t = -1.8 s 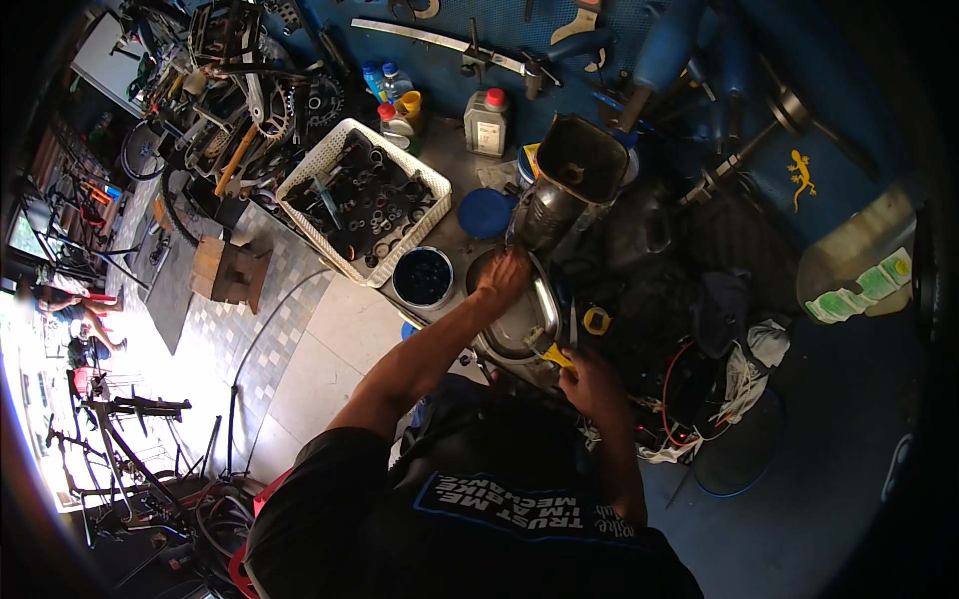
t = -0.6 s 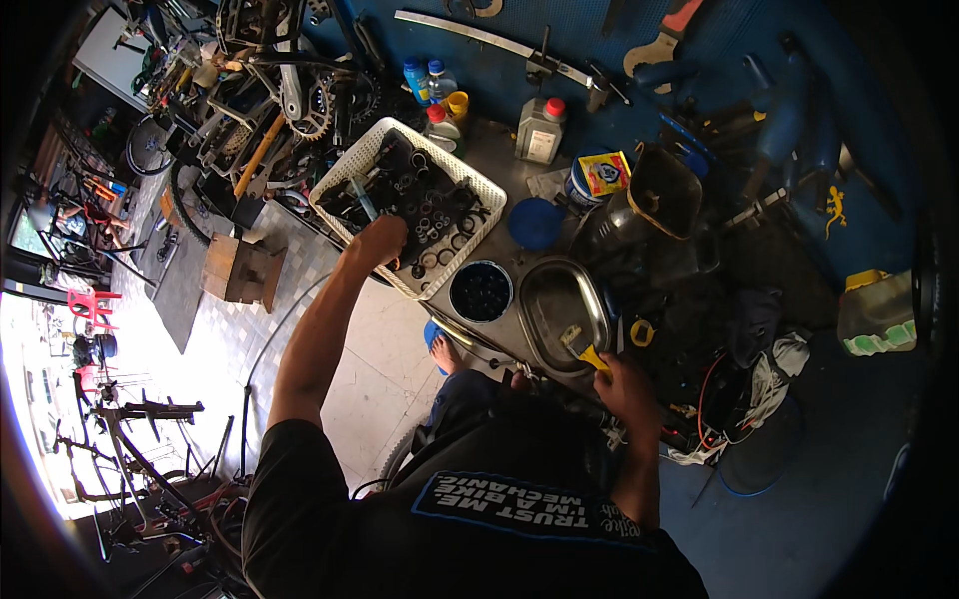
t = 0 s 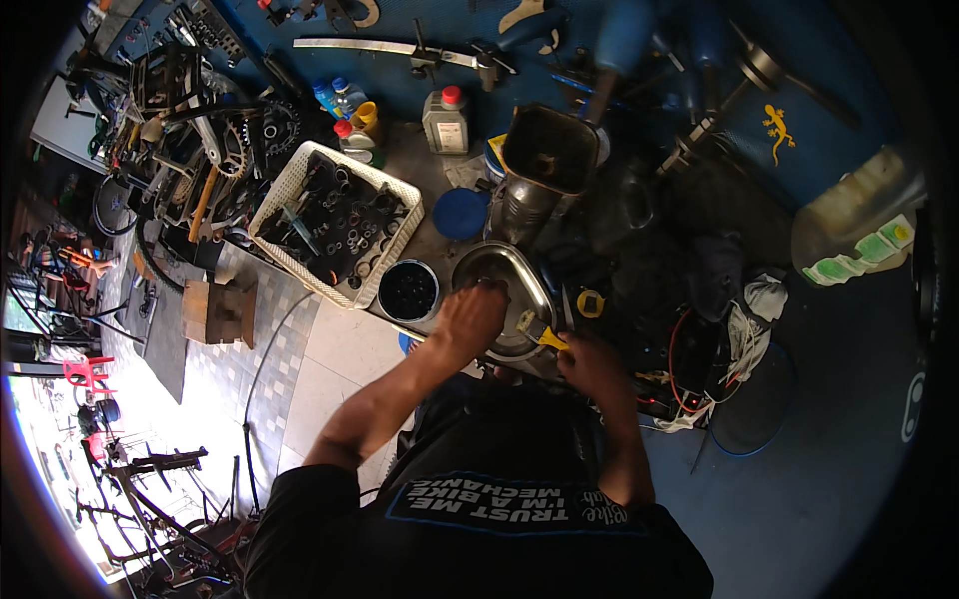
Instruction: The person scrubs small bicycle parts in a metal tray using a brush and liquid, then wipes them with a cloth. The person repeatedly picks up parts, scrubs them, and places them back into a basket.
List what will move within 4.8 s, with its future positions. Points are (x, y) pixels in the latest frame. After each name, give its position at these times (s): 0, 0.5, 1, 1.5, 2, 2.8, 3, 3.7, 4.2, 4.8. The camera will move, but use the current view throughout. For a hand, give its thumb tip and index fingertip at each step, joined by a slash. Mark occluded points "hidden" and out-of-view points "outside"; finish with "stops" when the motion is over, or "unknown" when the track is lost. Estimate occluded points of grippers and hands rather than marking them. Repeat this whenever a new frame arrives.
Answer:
left hand: (489, 307)/(484, 301) (502, 287)/(502, 269) (500, 270)/(500, 256) (500, 266)/(501, 252) (471, 270)/(469, 261) (369, 229)/(374, 225) (476, 283)/(471, 274) (504, 281)/(504, 265) stops
right hand: (560, 357)/(562, 334) (562, 362)/(563, 341) (561, 359)/(561, 337) (563, 360)/(562, 339) (557, 355)/(557, 333) (540, 355)/(541, 333) (546, 354)/(548, 332) (564, 357)/(565, 335) stops

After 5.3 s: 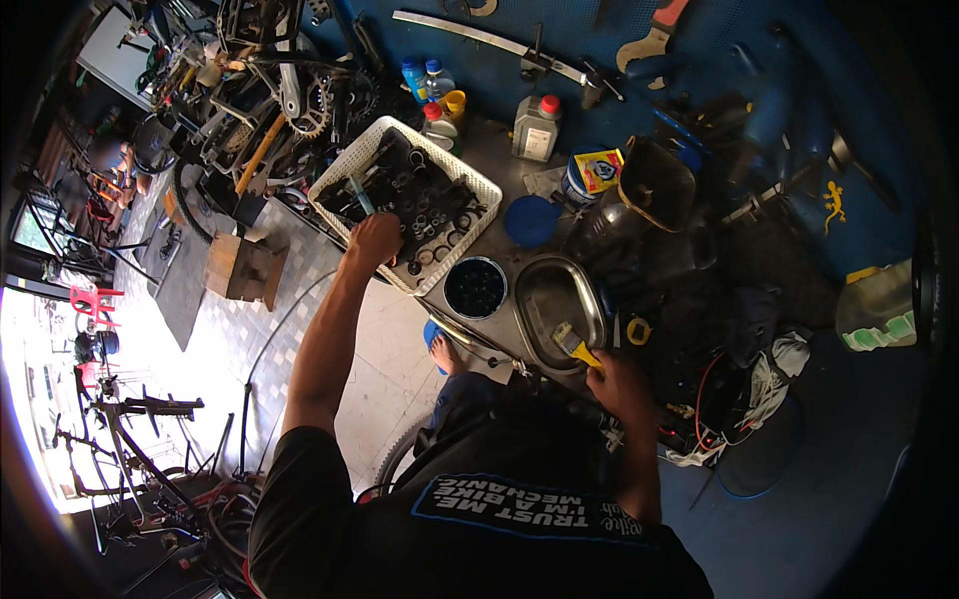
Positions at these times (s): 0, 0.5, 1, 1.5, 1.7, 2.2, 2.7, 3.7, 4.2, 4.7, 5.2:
yellow-handled brush: (580, 350) (577, 353) (598, 358) (596, 360) (595, 360) (596, 361) (595, 359) (585, 358) (595, 360) stops
left hand: (396, 237)/(392, 236) (449, 217)/(444, 210) (545, 294)/(542, 289) (548, 284)/(552, 276) (552, 280)/(554, 272) (556, 272)/(553, 266) (567, 284)/(562, 271) (423, 214)/(419, 214) (546, 284)/(543, 286) (552, 277)/(550, 275) (554, 270)/(551, 264)
right hand: (591, 371)/(595, 351) (590, 372)/(594, 351) (608, 378)/(611, 358) (607, 380)/(610, 358) (607, 380)/(609, 358) (606, 380)/(609, 359) (606, 377)/(610, 357) (596, 379)/(603, 361) (605, 383)/(610, 363) stops

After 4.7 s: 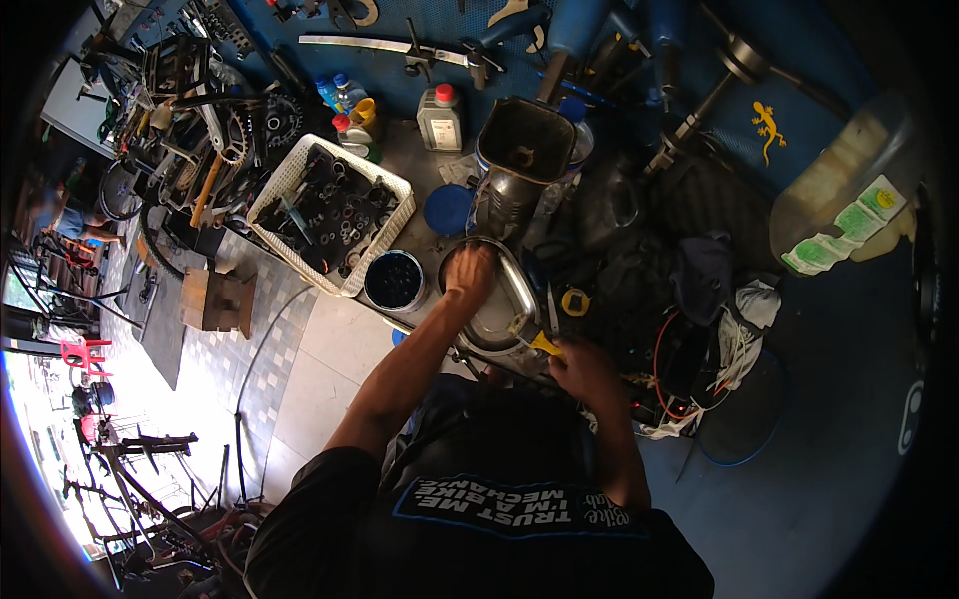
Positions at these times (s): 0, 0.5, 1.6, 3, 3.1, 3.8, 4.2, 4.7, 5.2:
yellow-handled brush: (539, 341) (538, 341) (536, 336) (536, 345) (536, 346) (519, 323) (513, 312) stops
left hand: (485, 262)/(484, 261) (484, 255)/(481, 249) (368, 214)/(366, 211) (480, 263)/(479, 254) (477, 262)/(475, 252) (326, 246)/(325, 247) (323, 242)/(322, 241) (303, 250)/(297, 249) (260, 289)/(256, 291)
right hand: (551, 361)/(556, 341) (551, 361)/(554, 340) (549, 355)/(554, 335) (550, 364)/(553, 346) (549, 364)/(552, 345) (533, 342)/(537, 321) (527, 327)/(530, 308) (531, 329)/(530, 307) (367, 262)/(352, 246)

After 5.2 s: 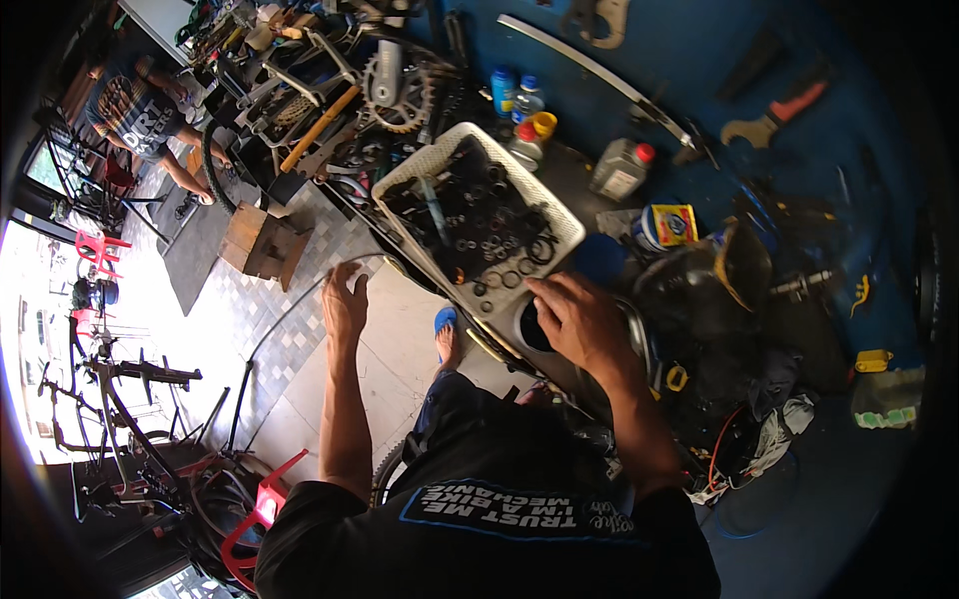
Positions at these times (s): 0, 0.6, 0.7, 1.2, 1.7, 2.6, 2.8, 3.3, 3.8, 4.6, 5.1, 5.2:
dark blue-grey cloth: (775, 380) (775, 380) (775, 380) (785, 403) (703, 408) (693, 402) (684, 389) (682, 378) (621, 466) (574, 465) (601, 475) (610, 475)
large black ring: hidden hidden hidden hidden hidden hidden hidden (529, 236) (529, 236) (547, 244) (483, 228) (458, 229)
left hand: (364, 272)/(358, 272) (399, 214)/(396, 221) (421, 216)/(419, 217) (556, 280)/(596, 322) (711, 403)/(704, 420) (690, 424)/(695, 402) (685, 345)/(692, 390) (467, 351)/(486, 377) (415, 197)/(424, 189) (536, 258)/(538, 252) (457, 209)/(480, 196) (432, 214)/(462, 184)
right hand: (542, 304)/(531, 281) (615, 375)/(631, 370) (683, 379)/(694, 372) (806, 401)/(812, 411) (677, 421)/(709, 399) (633, 460)/(719, 407) (646, 411)/(704, 377) (708, 392)/(726, 379) (653, 539)/(675, 434) (562, 493)/(581, 492) (646, 519)/(639, 501) (656, 519)/(651, 488)

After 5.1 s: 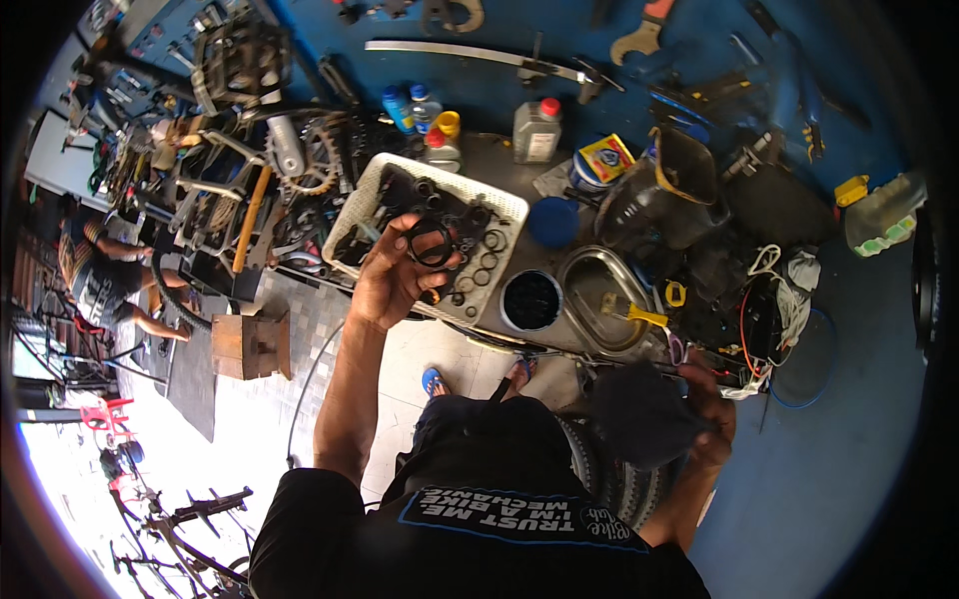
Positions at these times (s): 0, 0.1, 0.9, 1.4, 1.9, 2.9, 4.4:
dark blue-grey cloth: (644, 413) (642, 418) (272, 385) (293, 444) (332, 417) (568, 426) (300, 427)
large black ring: (430, 246) (408, 257) (254, 373) (266, 399) (315, 395) hidden (287, 398)
second black ring: hidden hidden (454, 264) (454, 264) (454, 264) (491, 245) (310, 396)
left hand: (401, 238)/(417, 217) (381, 254)/(396, 214) (267, 376)/(270, 335) (292, 404)/(287, 362) (322, 402)/(329, 363) (476, 250)/(476, 245) (328, 387)/(321, 373)
right hand: (705, 434)/(691, 420) (713, 430)/(695, 404) (319, 371)/(289, 357) (317, 409)/(317, 404) (367, 415)/(337, 399) (589, 397)/(582, 366) (346, 400)/(318, 386)

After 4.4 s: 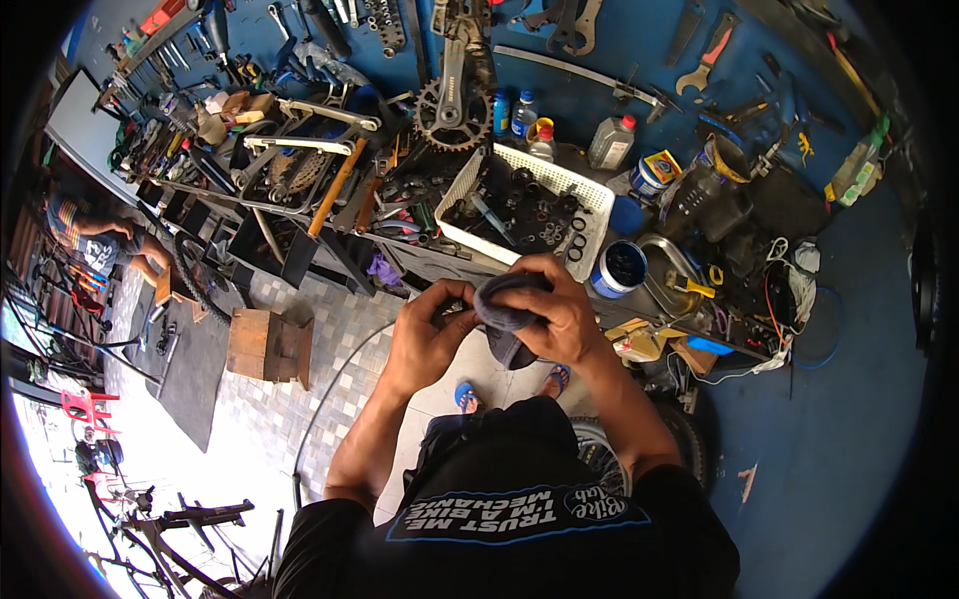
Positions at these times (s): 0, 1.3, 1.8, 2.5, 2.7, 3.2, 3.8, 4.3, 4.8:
dark blue-grey cloth: (509, 311) (656, 318) (775, 214) (740, 201) (740, 201) (740, 201) hidden hidden hidden
large black ring: (454, 308) (561, 328) (612, 301) (473, 272) (429, 267) (452, 241) (445, 265) (448, 255) (449, 244)
second black ring: (489, 302) (602, 339) (646, 292) hidden hidden hidden hidden hidden hidden
left hand: (479, 313)/(474, 299) (580, 334)/(582, 333) (628, 301)/(626, 302) (475, 255)/(471, 251) (448, 266)/(436, 247) (467, 240)/(457, 228) (454, 264)/(446, 254) (457, 252)/(447, 245) (459, 242)/(449, 237)
right hand: (503, 322)/(492, 296) (633, 347)/(635, 315) (777, 225)/(788, 221) (524, 217)/(525, 213) (490, 251)/(490, 243) (588, 192)/(577, 177) (566, 252)/(532, 260) stops

